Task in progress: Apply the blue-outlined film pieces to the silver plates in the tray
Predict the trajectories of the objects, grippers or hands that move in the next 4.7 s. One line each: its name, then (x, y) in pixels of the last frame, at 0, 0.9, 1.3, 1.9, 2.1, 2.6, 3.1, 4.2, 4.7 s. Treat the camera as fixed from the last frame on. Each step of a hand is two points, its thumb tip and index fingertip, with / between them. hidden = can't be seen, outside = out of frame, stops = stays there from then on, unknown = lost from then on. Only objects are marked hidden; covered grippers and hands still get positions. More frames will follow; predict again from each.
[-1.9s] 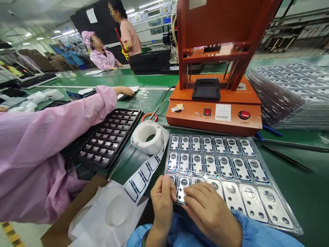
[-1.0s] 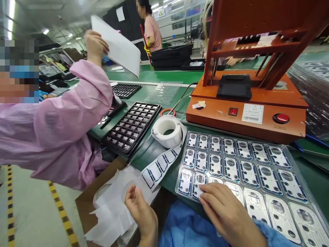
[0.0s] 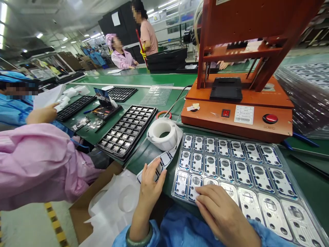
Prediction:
blue-outlined film piece: hidden hidden hidden hidden hidden hidden (151, 173) (123, 174) (215, 194)
white backing strip of film roll: (161, 163) (159, 161) (160, 162) (160, 162) (159, 162) (159, 161) (160, 161) (148, 169) (148, 169)
left hand: (163, 171)/(162, 160) (159, 167)/(159, 160) (160, 169)/(157, 162) (161, 169)/(159, 163) (159, 168)/(158, 164) (157, 168)/(157, 164) (157, 167)/(157, 165) (120, 177)/(121, 176) (208, 200)/(210, 199)
right hand: (202, 201)/(194, 201) (202, 201)/(195, 200) (200, 201)/(193, 201) (201, 201)/(194, 201) (200, 202)/(193, 201) (201, 202)/(194, 200) (201, 202)/(194, 201) (201, 202)/(194, 199) (219, 183)/(216, 198)

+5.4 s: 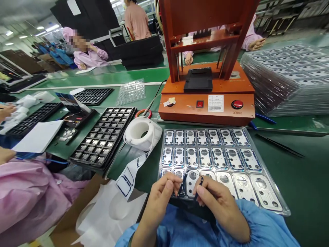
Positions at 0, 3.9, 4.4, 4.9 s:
blue-outlined film piece: (190, 186) hidden hidden (274, 185)

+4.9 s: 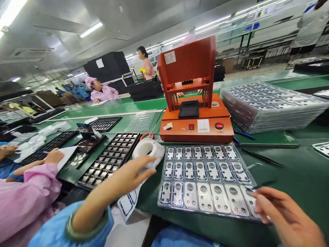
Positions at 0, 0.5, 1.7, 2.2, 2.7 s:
blue-outlined film piece: (255, 189) (199, 187) (191, 192) stops
left hand: (153, 168)/(157, 160) (181, 186)/(185, 188) (186, 197)/(185, 202) stops
right hand: (248, 197)/(246, 193) (204, 192)/(207, 197) (196, 196)/(197, 202) stops

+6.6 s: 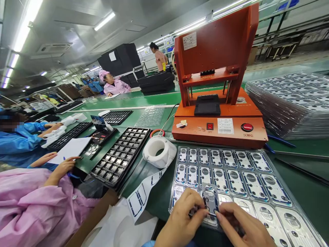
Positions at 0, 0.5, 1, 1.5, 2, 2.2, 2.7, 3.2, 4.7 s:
silver plate: (210, 204) (211, 192) (212, 192) (213, 195) (211, 200) (210, 201) (207, 204) (206, 204) (207, 210)
blue-outlined film piece: (210, 204) (210, 195) (211, 195) (213, 198) (210, 203) (210, 204) (207, 207) (206, 207) (208, 211)
left hand: (204, 210)/(204, 214) (207, 198)/(203, 205) (206, 200)/(201, 200) (204, 202)/(202, 192) (203, 201)/(206, 200) (203, 201)/(205, 200) (198, 197)/(201, 195) (196, 195)/(202, 199) (196, 194)/(202, 206)

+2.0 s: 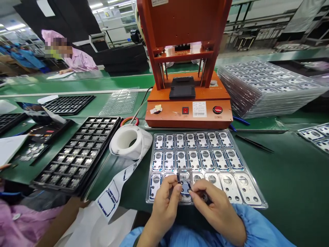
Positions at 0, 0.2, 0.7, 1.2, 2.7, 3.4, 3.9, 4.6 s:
silver plate: (185, 184) (185, 185) (182, 188) (181, 189) (182, 193) (180, 191) (181, 192) (190, 200)
blue-outlined film piece: (185, 187) (184, 187) (182, 191) (181, 192) (182, 195) (181, 191) (182, 192) (190, 201)
left hand: (178, 186)/(181, 184) (178, 186)/(180, 185) (173, 184)/(176, 181) (171, 183)/(177, 184) (171, 182)/(177, 190) (170, 182)/(176, 186) (170, 182)/(176, 189) (181, 187)/(186, 193)
right hand: (193, 192)/(193, 197) (193, 194)/(193, 199) (191, 197)/(191, 203) (191, 199)/(190, 204) (197, 202)/(190, 198) (188, 197)/(192, 207) (188, 197)/(189, 201) (192, 188)/(195, 197)

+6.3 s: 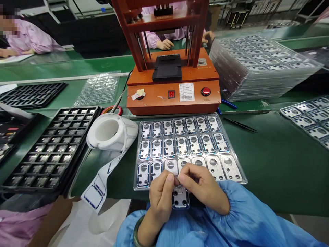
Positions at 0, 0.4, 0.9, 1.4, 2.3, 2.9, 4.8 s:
silver plate: (180, 194) (181, 195) (177, 189) (177, 191) (179, 192) (180, 189) (164, 181)
blue-outlined film piece: (180, 196) (181, 197) (177, 190) (177, 192) (179, 193) (180, 190) (164, 183)
left hand: (169, 176)/(175, 190) (173, 176)/(177, 191) (166, 174)/(173, 186) (170, 178)/(171, 186) (171, 174)/(171, 185) (168, 172)/(170, 185) (98, 198)/(99, 194)

